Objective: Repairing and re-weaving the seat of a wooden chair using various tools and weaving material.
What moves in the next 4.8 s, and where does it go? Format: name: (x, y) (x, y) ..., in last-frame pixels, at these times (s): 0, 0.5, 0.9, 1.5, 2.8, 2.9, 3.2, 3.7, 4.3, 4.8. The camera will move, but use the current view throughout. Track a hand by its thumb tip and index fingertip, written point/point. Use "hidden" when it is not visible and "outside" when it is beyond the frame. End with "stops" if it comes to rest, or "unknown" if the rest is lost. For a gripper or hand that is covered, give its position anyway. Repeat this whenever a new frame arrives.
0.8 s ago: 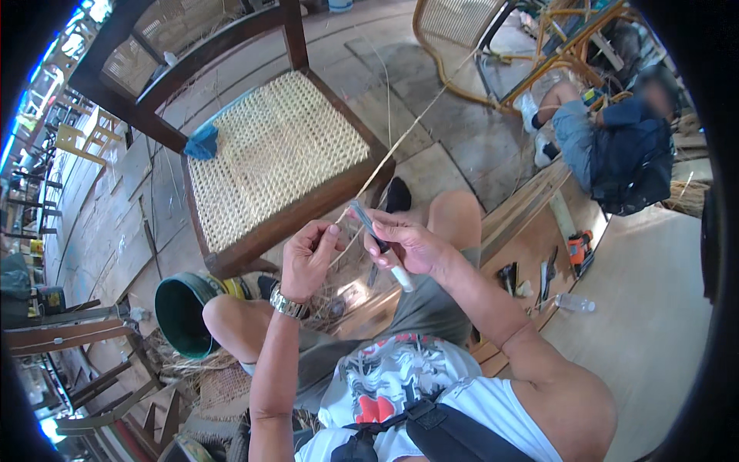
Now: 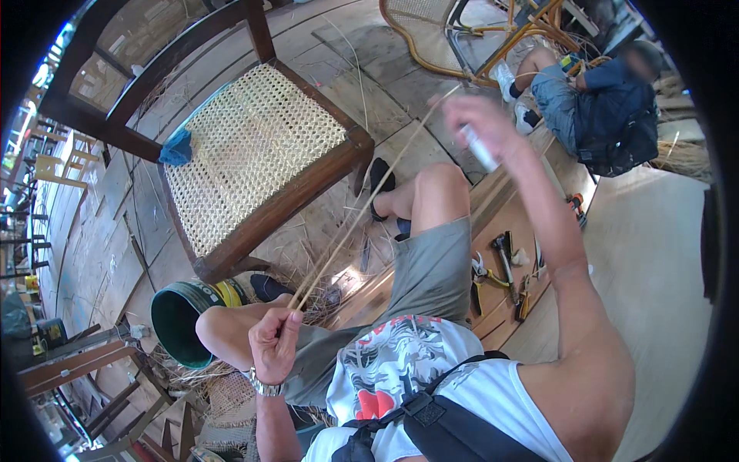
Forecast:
long thin rattan strip: (367, 202) (282, 222) (349, 212) (408, 164) (156, 241) (245, 249) (242, 206) (342, 90) (228, 170) (219, 185)
knife with white handle: (475, 143) (406, 229) (426, 159) (472, 174) (534, 243) stops
left hand: (297, 314)/(298, 319) (277, 274)/(286, 272) (297, 309)/(305, 307) (402, 187)/(394, 169) (56, 193)/(56, 180) (149, 191)/(148, 183) (168, 199)/(170, 190) (146, 266)/(146, 259) (194, 183)/(197, 184) (202, 190)/(207, 190)
right hand: (453, 120)/(440, 116) (393, 210)/(372, 205) (396, 122)/(390, 138) (425, 128)/(417, 148) (529, 236)/(537, 223) (497, 184)/(504, 172) (297, 219)/(280, 216) (439, 29)/(449, 19) (262, 165)/(264, 165) (227, 181)/(234, 181)

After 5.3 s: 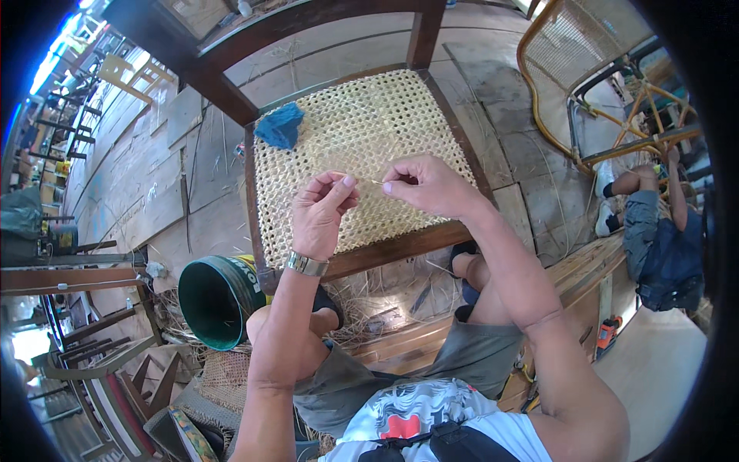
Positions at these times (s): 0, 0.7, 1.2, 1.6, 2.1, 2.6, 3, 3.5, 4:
wooden chair with woven cane seat: (356, 150) (356, 150) (356, 150) (356, 150) (356, 150) (356, 150) (356, 150) (347, 188) (351, 204)
long thin rattan strip: (369, 181) (472, 133) (492, 118) (503, 116) (490, 162) (477, 203) (466, 231) (478, 198) (491, 154)
crumpled blue cloth: (279, 126) (279, 126) (418, 81) (176, 260) (254, 407) (249, 366) hidden hidden hidden
left hand: (343, 177)/(342, 174) (289, 137)/(266, 118) (411, 90)/(394, 78) (189, 263)/(171, 262) (256, 411)/(245, 410) (259, 364)/(245, 366) (203, 332)/(192, 328) (220, 231)/(228, 239) (233, 244)/(244, 259)
right hand: (387, 190)/(389, 192) (485, 143)/(485, 141) (503, 133)/(503, 130) (512, 130)/(511, 128) (489, 136)/(489, 139) (494, 141)/(492, 138) (476, 156)/(471, 153) (460, 203)/(455, 198) (499, 165)/(498, 168)

